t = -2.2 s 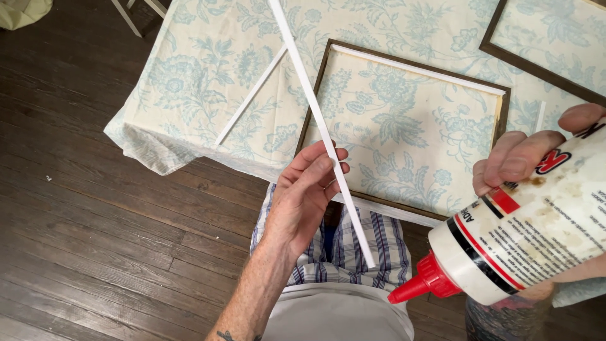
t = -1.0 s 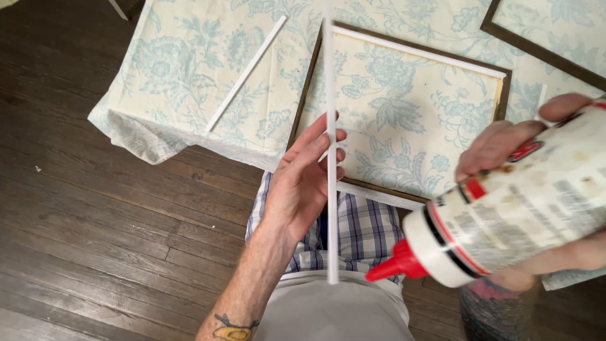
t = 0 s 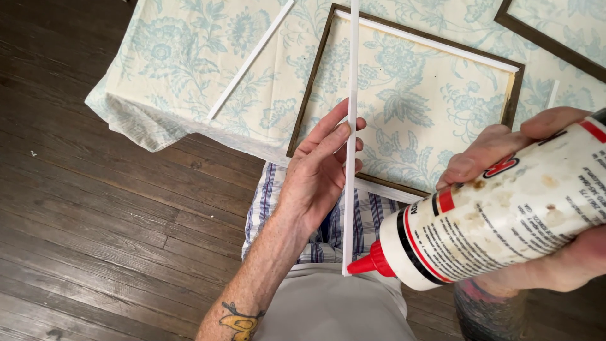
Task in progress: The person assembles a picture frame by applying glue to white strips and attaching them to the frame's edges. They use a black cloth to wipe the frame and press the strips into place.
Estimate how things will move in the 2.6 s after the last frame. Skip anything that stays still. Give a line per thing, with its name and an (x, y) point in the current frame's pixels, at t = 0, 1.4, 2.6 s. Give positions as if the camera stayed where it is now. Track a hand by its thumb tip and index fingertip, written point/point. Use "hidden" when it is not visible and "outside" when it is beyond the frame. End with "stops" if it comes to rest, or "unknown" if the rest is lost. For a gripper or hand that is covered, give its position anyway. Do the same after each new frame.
long white strip: (352, 116) (359, 128) (374, 151)
white glue bottle with red nozzle: (502, 208) (512, 203) (541, 180)
left hand: (345, 131)/(353, 102) (352, 138)/(358, 108) (366, 155)/(374, 121)
right hand: (602, 249)/(526, 133) (524, 227)/(501, 140) outside/(582, 91)

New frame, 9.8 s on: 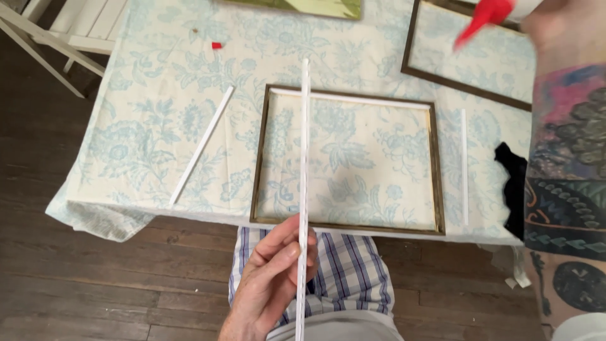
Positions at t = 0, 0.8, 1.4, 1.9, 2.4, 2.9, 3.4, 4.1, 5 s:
long white strip: (304, 207) (284, 174) (282, 171) (275, 177) (201, 257) (218, 283) (268, 258) (378, 231) (364, 229)
white glue bottle with red nozzle: hidden (366, 28) (359, 32) (353, 33) (298, 60) (298, 60) (298, 60) hidden hidden
left hand: (297, 249)/(304, 217) (284, 207)/(287, 181) (284, 206)/(285, 185) (277, 207)/(278, 187) (230, 260)/(226, 252) (239, 275)/(233, 282) (278, 257)/(270, 263) (274, 237)/(263, 189) (283, 209)/(264, 170)

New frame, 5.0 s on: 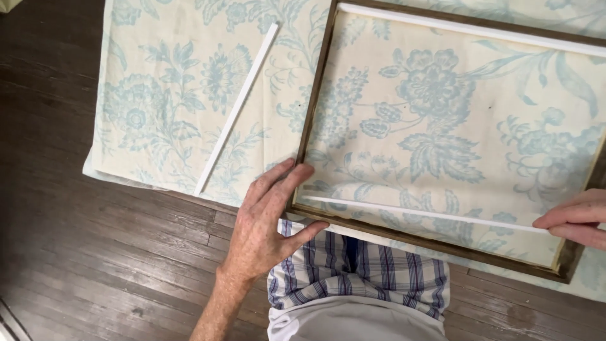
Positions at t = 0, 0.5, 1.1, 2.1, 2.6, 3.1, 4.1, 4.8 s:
long white strip: (431, 214) (421, 216) (420, 218) (419, 219) (416, 222) (406, 223) (412, 228) (407, 229)
left hand: (327, 223)/(306, 170) (322, 219)/(309, 177) (322, 220)/(309, 177) (323, 220)/(310, 178) (322, 220)/(311, 180) (320, 227)/(306, 188) (321, 216)/(307, 181) (319, 223)/(310, 182)
right hand: (560, 229)/(538, 220) (543, 228)/(524, 219) (542, 228)/(522, 220) (536, 228)/(518, 219) (533, 234)/(513, 225) (522, 249)/(498, 236) (520, 255)/(494, 237) (534, 262)/(506, 242)

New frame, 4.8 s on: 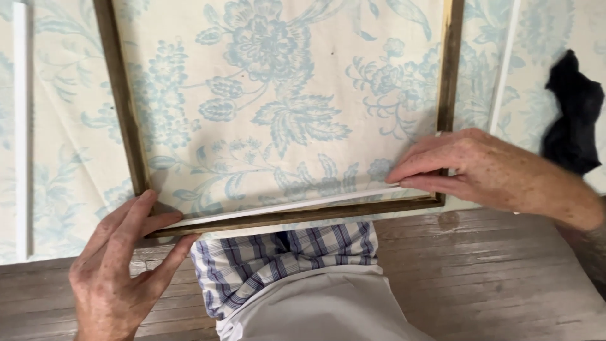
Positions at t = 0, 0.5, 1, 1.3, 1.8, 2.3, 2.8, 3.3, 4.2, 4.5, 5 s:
right hand: (412, 195)/(386, 183) (437, 193)/(413, 185) (433, 204)/(413, 193) (433, 205)/(413, 192) (434, 204)/(415, 192) (440, 205)/(418, 193) (437, 204)/(419, 197) (439, 207)/(416, 198) (432, 205)/(415, 200) (430, 205)/(412, 199) (412, 217)/(390, 191)

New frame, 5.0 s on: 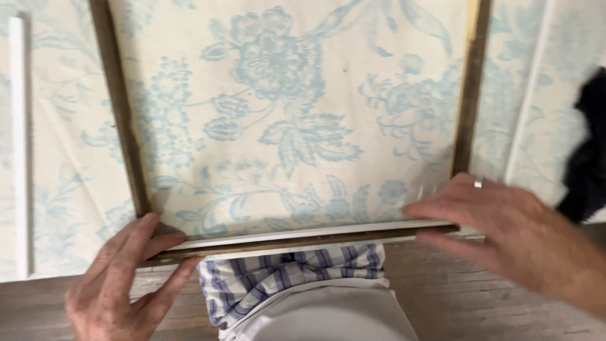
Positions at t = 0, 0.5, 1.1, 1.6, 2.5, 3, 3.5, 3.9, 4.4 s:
long white strip: (306, 233) (296, 232) (297, 234) (299, 235) (299, 235) (296, 237) (297, 236) (290, 243) (288, 244)
left hand: (197, 254)/(154, 218) (197, 257)/(176, 246) (184, 256)/(155, 242) (188, 250)/(174, 242) (191, 254)/(188, 241) (185, 253)/(186, 243) (170, 254)/(184, 241) (182, 254)/(166, 217) (179, 249)/(151, 213)
right hand: (426, 243)/(404, 215) (363, 247)/(339, 224) (364, 250)/(333, 221) (362, 250)/(332, 226) (359, 248)/(334, 230) (324, 252)/(310, 233) (270, 252)/(260, 239) (228, 252)/(221, 241) (210, 257)/(201, 242)

